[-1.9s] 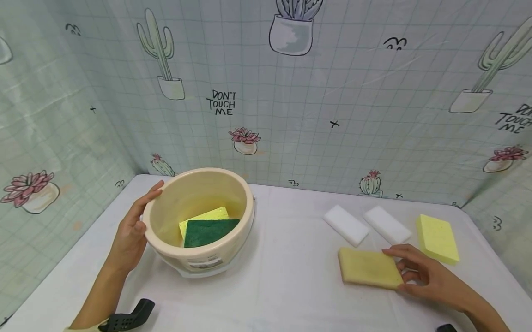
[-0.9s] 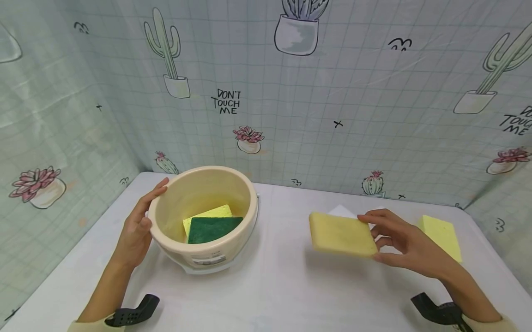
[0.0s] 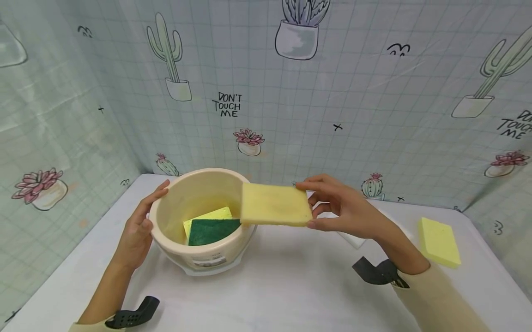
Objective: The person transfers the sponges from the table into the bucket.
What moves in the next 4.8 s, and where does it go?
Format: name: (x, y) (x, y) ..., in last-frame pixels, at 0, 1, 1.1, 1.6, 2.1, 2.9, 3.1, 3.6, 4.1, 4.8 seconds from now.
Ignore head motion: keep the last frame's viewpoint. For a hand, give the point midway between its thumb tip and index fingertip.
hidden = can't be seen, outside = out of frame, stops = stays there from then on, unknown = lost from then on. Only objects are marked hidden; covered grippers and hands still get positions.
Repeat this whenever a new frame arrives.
mustard-yellow flat sponge: (276, 205) (208, 207) (205, 209) (200, 215) (199, 216) (209, 230) stops
right hand: (300, 208) (232, 204) (229, 205) (220, 209) (220, 209) (240, 199) (262, 195) (304, 203) (335, 221) (363, 231)

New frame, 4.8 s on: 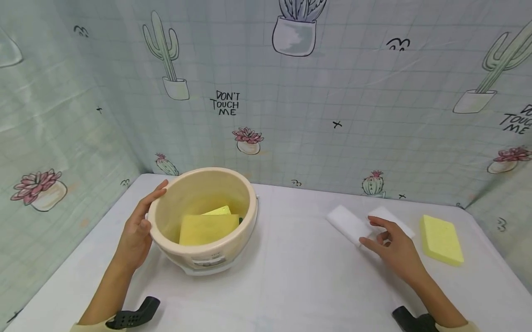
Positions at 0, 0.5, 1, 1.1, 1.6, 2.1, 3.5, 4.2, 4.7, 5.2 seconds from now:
white foam sponge: (349, 225) (353, 222) (350, 226) (350, 225) (347, 226) (345, 226) (325, 206) (293, 192) (275, 178) (241, 172)
right hand: (364, 230) (361, 232) (362, 232) (362, 233) (359, 235) (361, 234) (343, 215) (315, 200) (297, 188) (264, 181)

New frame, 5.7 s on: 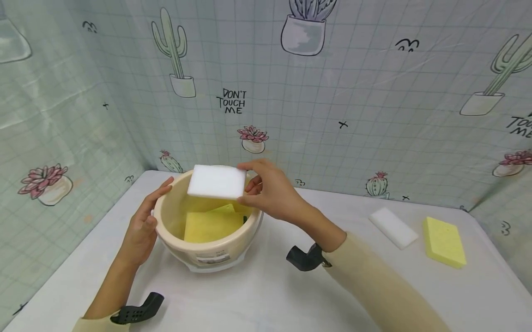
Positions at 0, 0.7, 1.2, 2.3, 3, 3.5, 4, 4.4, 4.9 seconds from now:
white foam sponge: (217, 183) (211, 191) (212, 193) (210, 193) (214, 200) stops
right hand: (236, 186) (227, 187) (227, 190) (223, 188) (239, 181) (281, 185) (337, 205) (388, 224) (439, 240)

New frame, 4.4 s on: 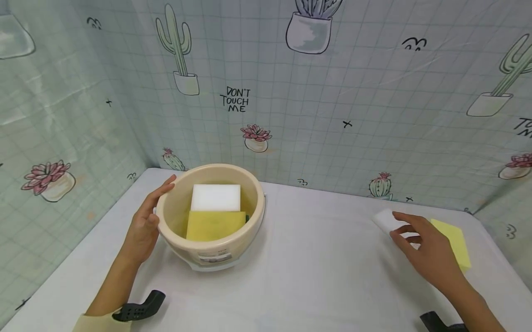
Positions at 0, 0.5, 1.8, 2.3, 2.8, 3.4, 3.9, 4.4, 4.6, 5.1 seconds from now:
bright yellow thick sponge: (453, 240) (453, 240) (450, 243) (449, 243) (449, 244) (453, 241) (443, 224) (408, 205) (390, 199) (355, 187)
right hand: (392, 225) (443, 242) (455, 256) (455, 259) (456, 259) (467, 256) (458, 236) (422, 215) (405, 210) (369, 197)

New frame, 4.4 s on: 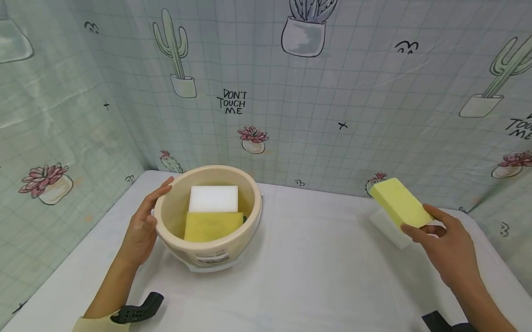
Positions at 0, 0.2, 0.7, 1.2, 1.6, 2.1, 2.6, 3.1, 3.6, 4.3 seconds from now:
bright yellow thick sponge: (402, 205) (384, 199) (349, 188) (309, 177) (276, 171) (234, 181) (214, 193) stops
right hand: (417, 215) (399, 210) (364, 197) (323, 187) (291, 181) (250, 184) (229, 191) (229, 197) (229, 197) (254, 180)

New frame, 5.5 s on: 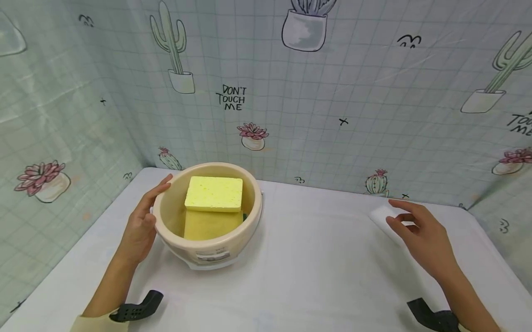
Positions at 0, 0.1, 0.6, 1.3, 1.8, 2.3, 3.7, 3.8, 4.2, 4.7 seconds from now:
white foam sponge: (386, 219) (386, 219) (386, 219) (386, 219) (397, 227) (395, 225) (339, 200) (333, 198) (307, 196) (259, 196)
right hand: (388, 211) (393, 215) (406, 225) (407, 231) (406, 234) (407, 235) (353, 208) (346, 206) (321, 203) (279, 204)

